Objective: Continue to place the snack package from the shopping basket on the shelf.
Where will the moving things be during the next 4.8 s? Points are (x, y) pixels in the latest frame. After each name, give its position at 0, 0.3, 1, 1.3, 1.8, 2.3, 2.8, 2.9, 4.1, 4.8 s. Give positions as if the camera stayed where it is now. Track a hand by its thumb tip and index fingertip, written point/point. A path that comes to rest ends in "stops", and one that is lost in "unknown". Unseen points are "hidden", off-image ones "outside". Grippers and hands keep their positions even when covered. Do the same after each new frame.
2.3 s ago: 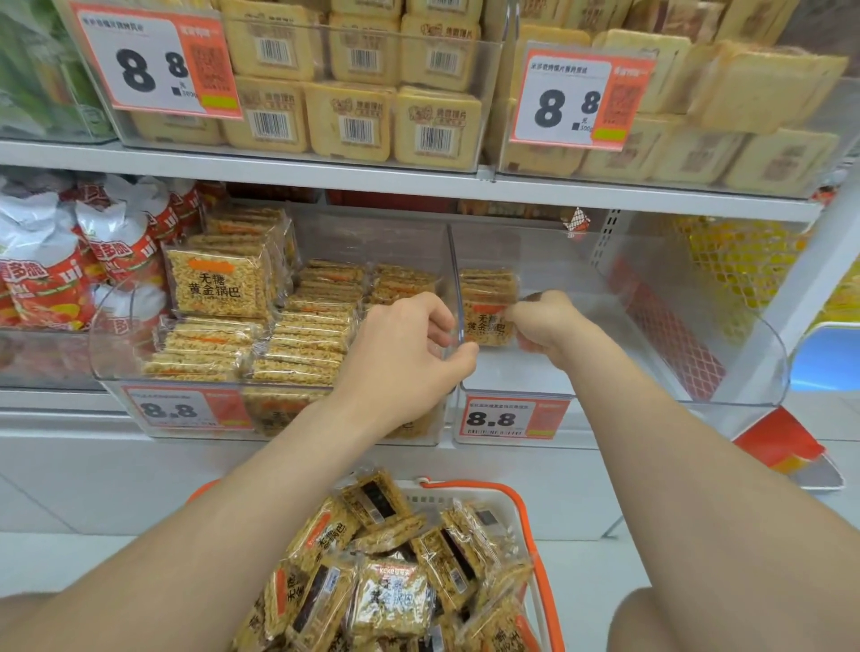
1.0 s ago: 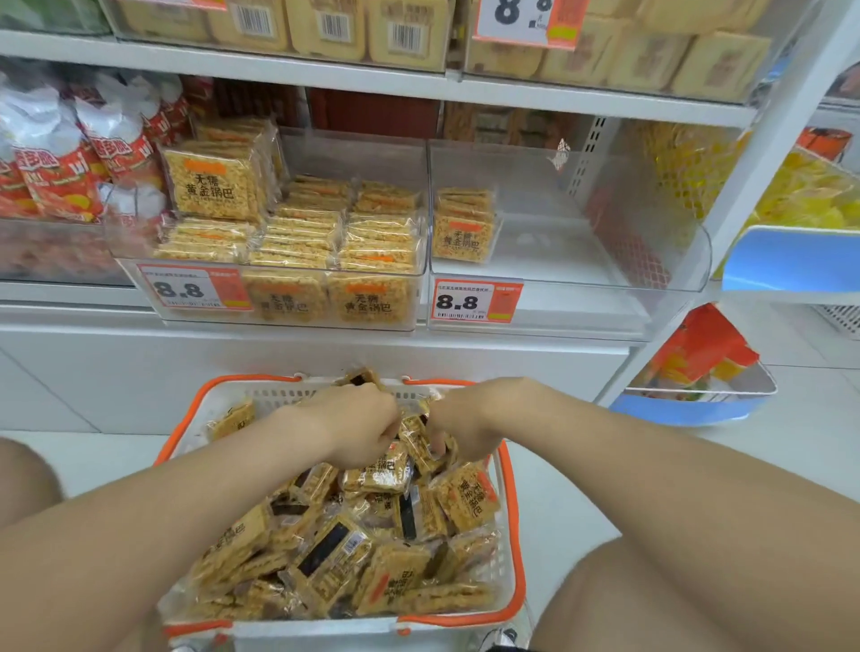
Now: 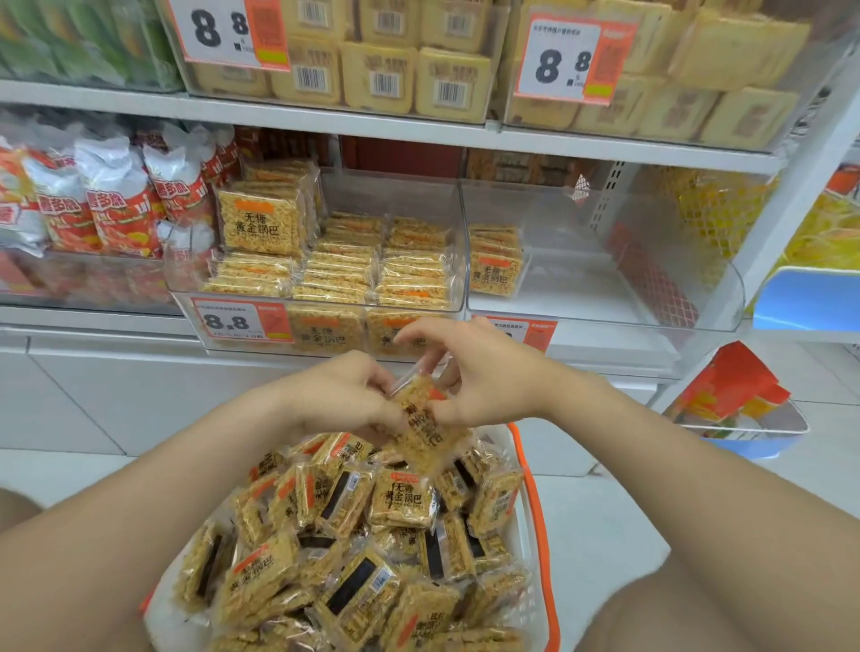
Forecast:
golden rice-crust snack pack: (426, 425) (416, 364) (515, 247) (491, 286) (491, 278) (497, 268) stops
golden rice-crust snack pack: hidden hidden hidden hidden hidden hidden (430, 462) (415, 456) (377, 329) (451, 258)
left hand: (405, 425)/(399, 420) (391, 376)/(398, 371) (454, 330)/(483, 282) (475, 324)/(477, 301) (473, 321)/(476, 302) (448, 318)/(453, 306) (373, 469)/(388, 469) (353, 481)/(394, 459) (372, 289)/(371, 296) (426, 258)/(415, 232)
right hand: (430, 406)/(398, 344) (430, 357)/(401, 324) (540, 248)/(540, 223) (509, 277)/(494, 264) (517, 265)/(502, 258) (513, 257)/(488, 261) (457, 463)/(455, 466) (448, 462)/(442, 462) (413, 336)/(432, 339) (478, 253)/(481, 226)

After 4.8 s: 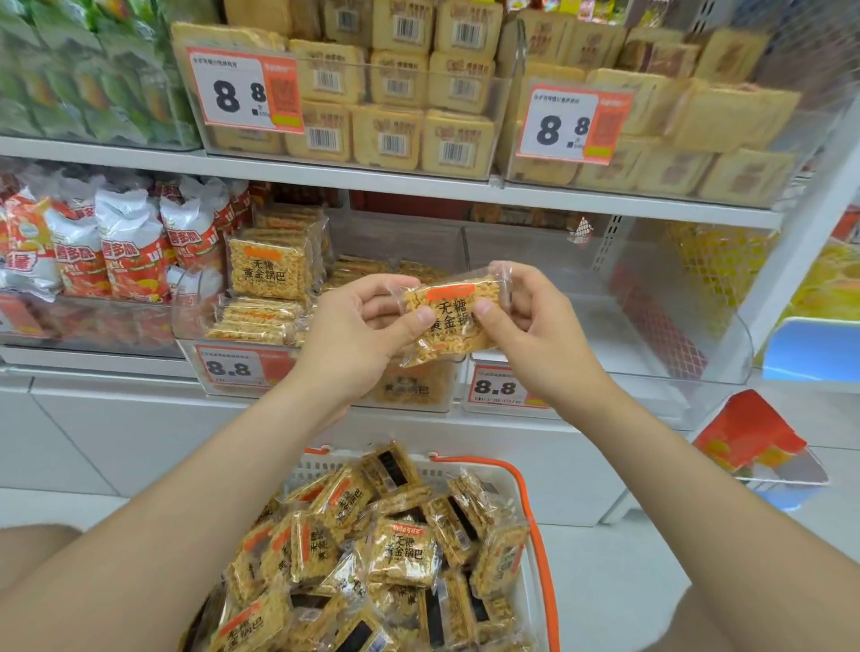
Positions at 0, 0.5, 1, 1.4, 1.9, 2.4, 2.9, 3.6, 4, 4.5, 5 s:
golden rice-crust snack pack: (453, 317) (517, 315) (500, 331) (503, 335) stops
golden rice-crust snack pack: hidden hidden hidden hidden hidden hidden (448, 529) (419, 407) (430, 370) (506, 296) (507, 344)
left hand: (429, 311)/(418, 284) (479, 332)/(472, 294) (475, 335)/(470, 292) (475, 333)/(470, 292) (450, 353)/(470, 334) (417, 484)/(454, 489) (395, 503)/(430, 522) (442, 450)/(438, 412) (408, 356)/(416, 347) (439, 360)/(447, 334) (461, 398)/(488, 344)
right hand: (481, 305)/(484, 279) (545, 304)/(558, 299) (508, 340)/(530, 329) (507, 340)/(538, 334) (519, 344)/(509, 375) (519, 522)/(490, 523) (489, 535)/(490, 532) (431, 364)/(438, 335) (467, 337)/(443, 335) (546, 280)/(530, 275) (510, 336)/(523, 329)

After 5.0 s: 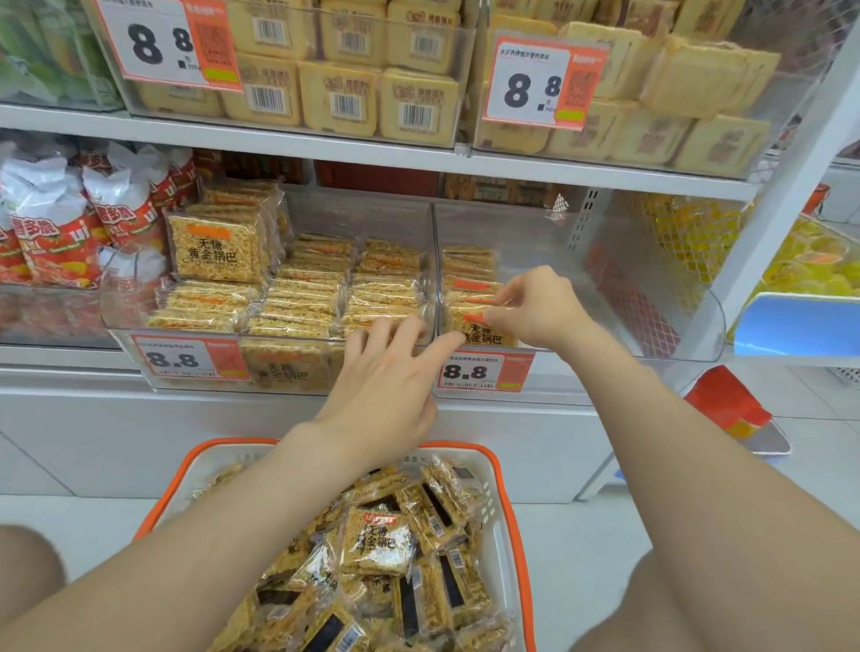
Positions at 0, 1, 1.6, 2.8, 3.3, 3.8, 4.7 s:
golden rice-crust snack pack: hidden hidden hidden (420, 480) (405, 464) (403, 389) (295, 286)
left hand: (429, 384)/(457, 326) (432, 386)/(453, 333) (434, 392)/(459, 326) (403, 492)/(408, 473) (347, 451)/(381, 440) (390, 364)/(404, 348) (285, 286)/(232, 259)
right hand: (482, 317)/(495, 309) (456, 333)/(517, 274) (488, 320)/(518, 303) (465, 493)/(439, 461) (425, 464)/(397, 430) (423, 350)/(420, 317) (334, 267)/(330, 243)

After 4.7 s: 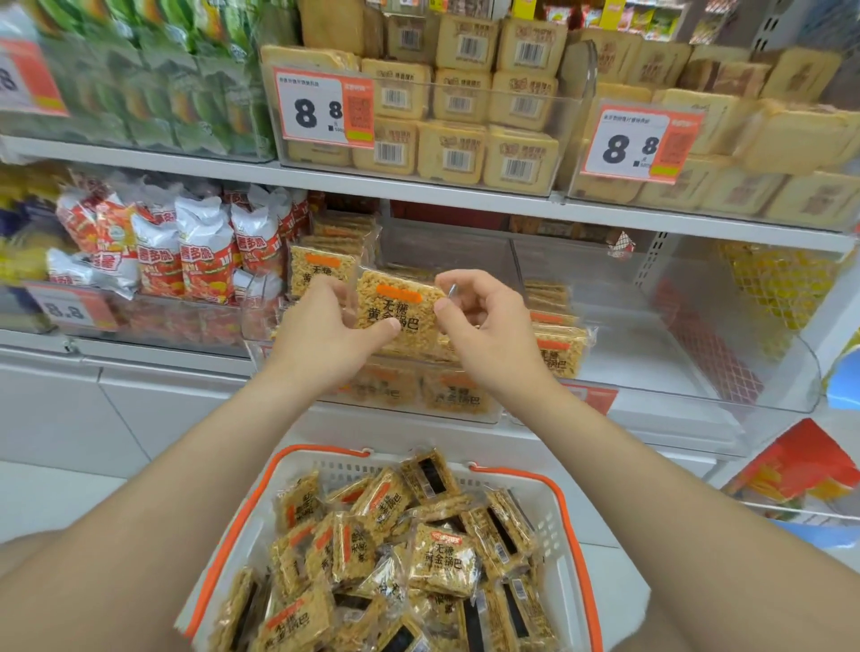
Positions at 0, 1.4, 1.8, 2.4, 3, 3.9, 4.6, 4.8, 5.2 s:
golden rice-crust snack pack: (400, 313) (320, 278) stops
golden rice-crust snack pack: hidden hidden hidden hidden (342, 544) (430, 386) (502, 330) (525, 327) (577, 336)
left hand: (400, 313)/(352, 288) (302, 328)/(307, 270) (308, 333)/(313, 287) (317, 512)/(298, 511) (290, 619)/(324, 599) (421, 313)/(420, 307) (462, 297)/(473, 298) (490, 300)/(500, 296) (526, 366)/(552, 329)
right hand: (443, 299)/(440, 279) (348, 275)/(350, 254) (372, 307)/(380, 248) (386, 479)/(390, 483) (359, 531)/(354, 524) (421, 369)/(435, 349) (545, 301)/(522, 286) (549, 298)/(524, 292) (604, 323)/(590, 314)

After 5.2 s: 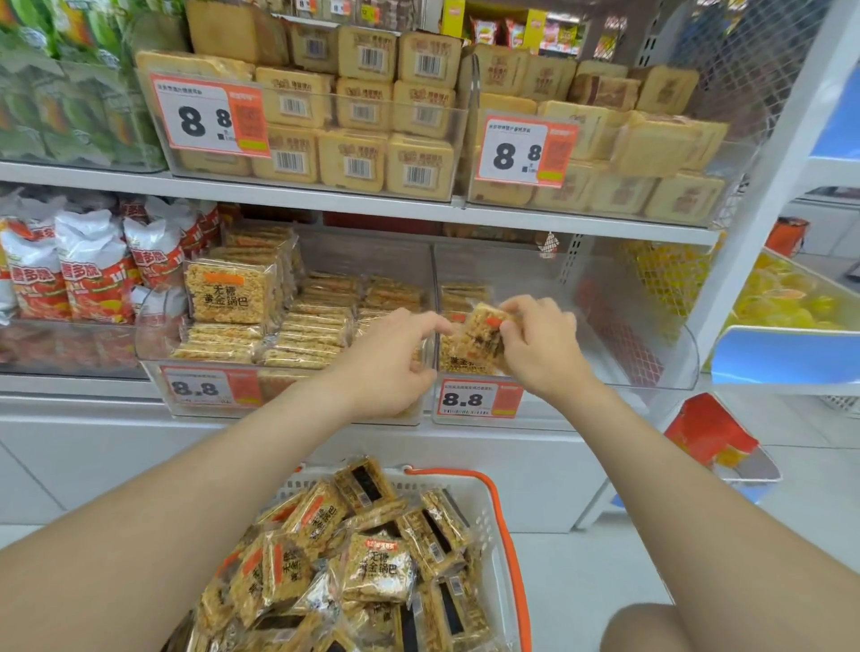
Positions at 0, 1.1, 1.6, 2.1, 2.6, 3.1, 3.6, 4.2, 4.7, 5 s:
golden rice-crust snack pack: (486, 333) (473, 361) (473, 361) (473, 361) (473, 361) (473, 361) (473, 361) hidden hidden hidden
golden rice-crust snack pack: (376, 567) (376, 567) (376, 567) (387, 583) (405, 585) (443, 461) (507, 313) (468, 355) stops
left hand: (434, 366)/(458, 329) (433, 383)/(435, 383) (362, 584)/(357, 562) (356, 595)/(356, 573) (393, 585)/(397, 551) (420, 446)/(426, 423) (419, 345)/(431, 354) (422, 376)/(458, 359) (427, 375)/(461, 359) (440, 378)/(450, 361)
right hand: (510, 319)/(500, 312) (501, 331)/(483, 345) (423, 539)/(419, 520) (411, 524)/(406, 496) (414, 518)/(414, 500) (478, 461)/(443, 428) (525, 299)/(517, 297) (469, 370)/(481, 353) (455, 374)/(498, 342) (459, 372)/(503, 329)

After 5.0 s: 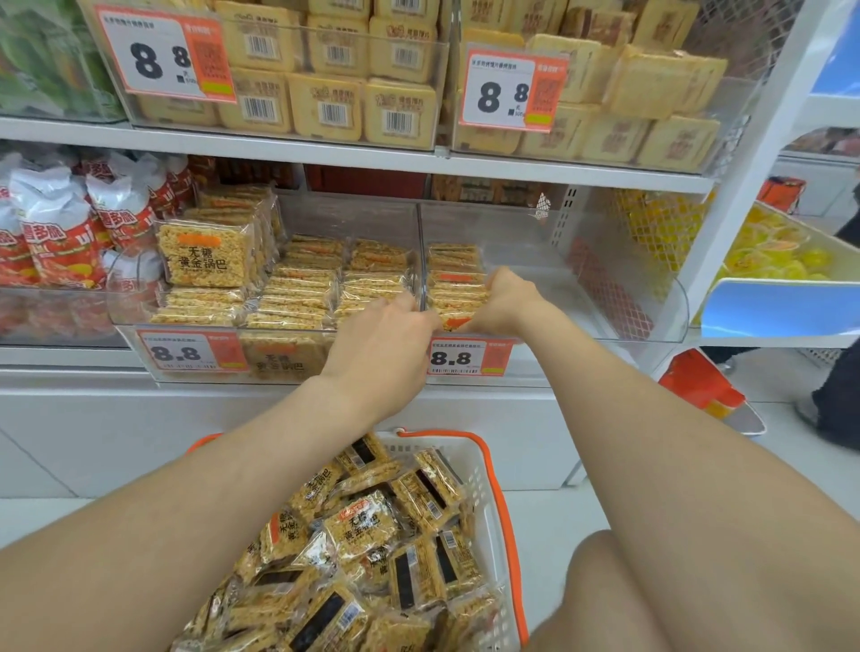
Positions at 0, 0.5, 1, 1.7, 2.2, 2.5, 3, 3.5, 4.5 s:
golden rice-crust snack pack: hidden hidden hidden (436, 494) (420, 489) (429, 433) (441, 377) (468, 309) (461, 317)
left hand: (427, 335)/(437, 318) (414, 349)/(388, 363) (389, 527)/(413, 492) (392, 495)/(432, 479) (428, 466)/(420, 458) (427, 359)/(428, 370) (406, 316)/(415, 327) (419, 356)/(446, 318) (411, 370)/(444, 320)
right hand: (447, 332)/(492, 288) (443, 350)/(459, 369) (453, 490)/(460, 490) (441, 463)/(446, 461) (454, 462)/(450, 425) (453, 424)/(444, 406) (448, 357)/(441, 363) (493, 308)/(481, 299) (455, 323)/(501, 321)

